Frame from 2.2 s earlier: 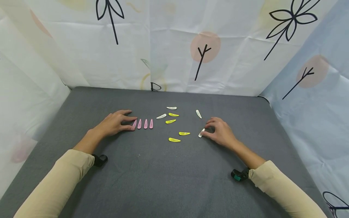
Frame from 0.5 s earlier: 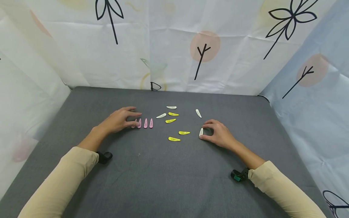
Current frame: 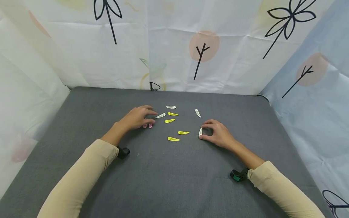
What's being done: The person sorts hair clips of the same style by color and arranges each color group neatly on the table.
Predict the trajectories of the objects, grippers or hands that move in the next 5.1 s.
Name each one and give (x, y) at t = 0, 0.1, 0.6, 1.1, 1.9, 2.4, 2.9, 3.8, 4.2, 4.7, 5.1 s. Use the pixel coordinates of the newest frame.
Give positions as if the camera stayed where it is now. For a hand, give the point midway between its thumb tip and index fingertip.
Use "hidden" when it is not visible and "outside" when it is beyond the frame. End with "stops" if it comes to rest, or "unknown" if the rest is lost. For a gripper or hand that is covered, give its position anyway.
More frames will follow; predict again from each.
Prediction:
white hair clip: (161, 116) (161, 116) (161, 116) (161, 117) (161, 118) (160, 118) (160, 118) (142, 126) (130, 132) (128, 135) (128, 136)
left hand: (155, 119) (156, 118) (157, 117) (156, 117) (156, 115) (159, 118) (159, 118) (141, 127) (128, 133) (126, 136) (126, 137)

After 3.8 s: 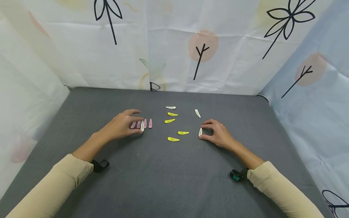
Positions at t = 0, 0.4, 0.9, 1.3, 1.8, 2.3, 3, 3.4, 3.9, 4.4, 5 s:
white hair clip: (201, 132) (201, 133) (201, 133) (200, 133) (200, 132) (201, 132) (200, 132) (192, 132) (168, 131) (147, 134) (137, 136)
white hair clip: (142, 127) (130, 132) (128, 136) stops
left hand: (141, 127) (128, 133) (127, 136) stops

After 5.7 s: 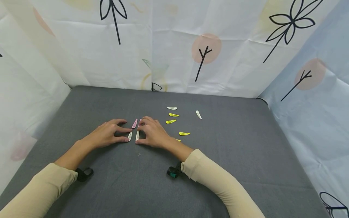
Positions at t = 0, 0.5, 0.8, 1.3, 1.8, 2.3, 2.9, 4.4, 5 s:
white hair clip: (198, 114) (198, 114) (198, 114) (198, 114) (198, 114) (199, 115) (199, 115) (196, 114) (176, 121)
right hand: (134, 137) (146, 130) (169, 121) (195, 115) (200, 115) (205, 113) (203, 115) (196, 115) (175, 123)

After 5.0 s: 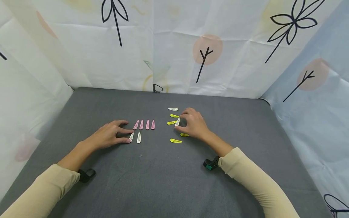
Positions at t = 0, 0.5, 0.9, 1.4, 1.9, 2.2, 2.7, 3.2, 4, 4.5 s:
white hair clip: (177, 122) (159, 134) (149, 137) (146, 137) stops
right hand: (176, 124) (157, 135) (147, 137) (144, 137) (144, 138) (145, 137) (163, 119) (176, 110) (175, 113) (174, 109)

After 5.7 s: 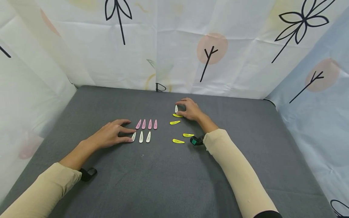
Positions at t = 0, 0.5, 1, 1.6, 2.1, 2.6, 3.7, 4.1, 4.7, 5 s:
white hair clip: (176, 109) (176, 110) (167, 123) (157, 137) stops
right hand: (176, 108) (175, 109) (165, 123) (155, 137) (153, 139) (154, 138) (189, 135) (189, 133) (188, 134) (187, 136)

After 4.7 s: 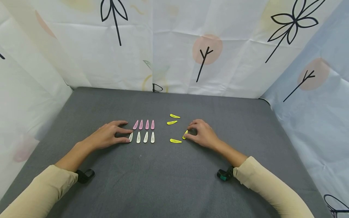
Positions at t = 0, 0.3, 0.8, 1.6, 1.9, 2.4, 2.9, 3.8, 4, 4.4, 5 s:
left hand: (129, 137) (129, 137) (133, 134) (170, 145) (171, 146) (170, 145) (171, 149) (176, 145) (176, 146) (178, 147) (179, 148)

